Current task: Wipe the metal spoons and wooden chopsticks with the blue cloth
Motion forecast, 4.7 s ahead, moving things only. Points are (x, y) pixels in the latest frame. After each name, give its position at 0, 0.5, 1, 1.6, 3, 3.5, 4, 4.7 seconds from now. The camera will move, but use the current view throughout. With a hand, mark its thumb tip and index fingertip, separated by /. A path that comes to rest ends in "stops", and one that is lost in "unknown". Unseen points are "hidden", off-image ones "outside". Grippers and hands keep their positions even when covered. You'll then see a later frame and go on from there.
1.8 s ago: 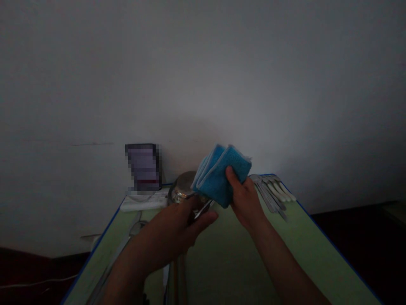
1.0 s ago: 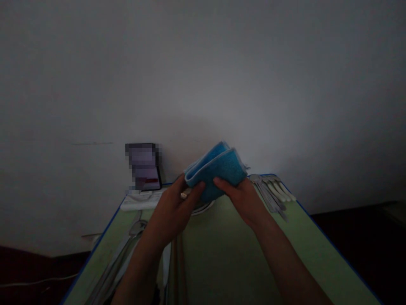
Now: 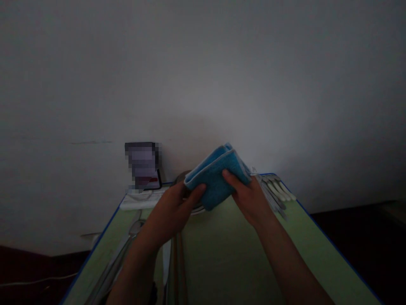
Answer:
blue cloth: (217, 175) (220, 173) (217, 174) (223, 174) (232, 177) (228, 185) stops
left hand: (206, 186)/(201, 200) (211, 188)/(210, 187) (211, 188)/(210, 192) (212, 200)/(209, 222) (205, 197)/(202, 210) stops
right hand: (225, 173)/(225, 157) (226, 171)/(222, 163) (220, 177)/(217, 181) (225, 179)/(226, 186) (238, 171)/(236, 182) (225, 190)/(225, 180) (228, 179)/(227, 185) (230, 179)/(227, 185)

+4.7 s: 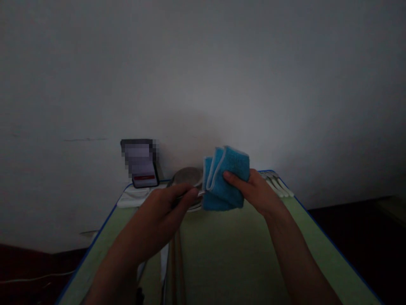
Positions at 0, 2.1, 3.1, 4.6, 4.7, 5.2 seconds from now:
blue cloth: (226, 179) (225, 168) (215, 173) (250, 190) (250, 196) (245, 217)
metal spoon: (202, 193) (213, 198) hidden (219, 196) (219, 201) (215, 209)
left hand: (200, 194)/(199, 206) (209, 215)/(199, 235) (205, 205)/(198, 226) (202, 207)/(196, 211) (205, 207)/(196, 213) (211, 207)/(199, 216)
right hand: (227, 175)/(224, 181) (228, 164)/(219, 166) (223, 171)/(211, 173) (250, 195)/(245, 191) (250, 201)/(246, 195) (246, 218)/(248, 219)

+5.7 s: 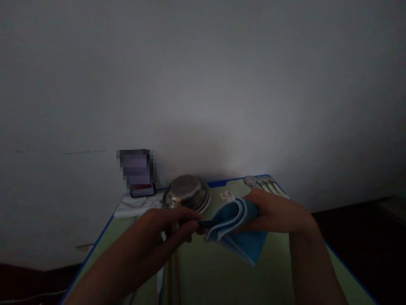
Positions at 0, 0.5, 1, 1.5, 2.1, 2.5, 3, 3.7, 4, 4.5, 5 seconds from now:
blue cloth: (237, 228) (236, 231) (234, 229) (231, 228) (237, 198) (237, 162) (214, 172) (221, 171) (225, 171) (226, 169) (212, 212)
metal spoon: (209, 224) (212, 221) (217, 223) (218, 225) (210, 204) (217, 192) (214, 195) (210, 199) (216, 203) (213, 199) (192, 220)
left hand: (193, 229)/(200, 224) (205, 221)/(203, 229) (203, 223)/(203, 230) (199, 228)/(198, 240) (182, 202)/(176, 222) (208, 210)/(201, 228) (211, 207)/(209, 222) (211, 209)/(203, 227) (214, 224)/(205, 242) (207, 225)/(203, 242) (190, 205)/(186, 211)
right hand: (235, 232)/(240, 230) (236, 242)/(241, 233) (234, 234)/(241, 234) (227, 223)/(232, 227) (239, 196)/(235, 193) (237, 161)/(233, 164) (218, 173)/(213, 179) (225, 168)/(217, 169) (227, 167)/(219, 167) (224, 170)/(220, 166) (212, 214)/(213, 216)

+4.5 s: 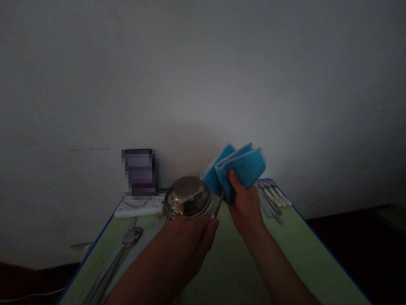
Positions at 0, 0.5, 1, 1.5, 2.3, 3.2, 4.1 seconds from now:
blue cloth: (233, 171) (220, 214) (249, 168) (234, 174) (242, 168) (247, 171) (242, 170)
metal spoon: (221, 201) (200, 221) (224, 191) (207, 198) (208, 192) (214, 195) (214, 194)
left hand: (215, 226)/(210, 244) (199, 206)/(194, 212) (215, 209)/(222, 197) (203, 209)/(202, 202) (202, 200)/(198, 212) (206, 200)/(203, 214) (207, 202)/(202, 217)
right hand: (232, 172)/(227, 168) (220, 216)/(220, 218) (253, 166)/(244, 160) (230, 176)/(223, 177) (247, 166)/(233, 160) (245, 166)/(233, 163) (240, 169)/(228, 172)

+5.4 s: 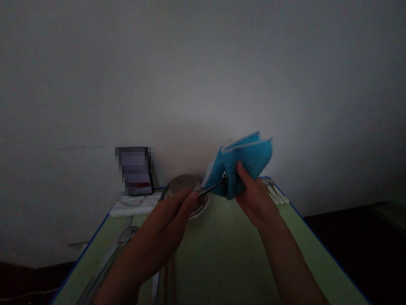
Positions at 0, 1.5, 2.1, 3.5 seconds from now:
blue cloth: (238, 166) (254, 160) (238, 168) (245, 166)
metal spoon: (209, 190) (219, 195) (225, 211) (213, 194)
left hand: (201, 198)/(204, 208) (195, 221)/(204, 208) (207, 252)/(211, 233) (200, 227)/(178, 249)
right hand: (240, 162)/(229, 159) (244, 162)/(243, 151) (236, 164)/(231, 159) (239, 168)/(238, 154)

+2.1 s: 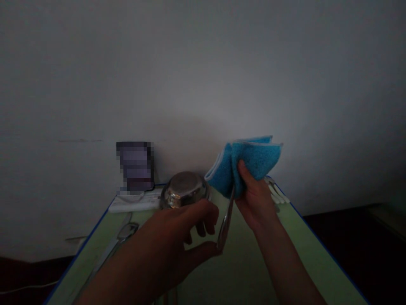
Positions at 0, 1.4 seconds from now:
metal spoon: (230, 208) (218, 191)
left hand: (211, 250)/(215, 231) (205, 224)/(182, 246)
right hand: (241, 161)/(236, 157) (245, 165)/(242, 151)

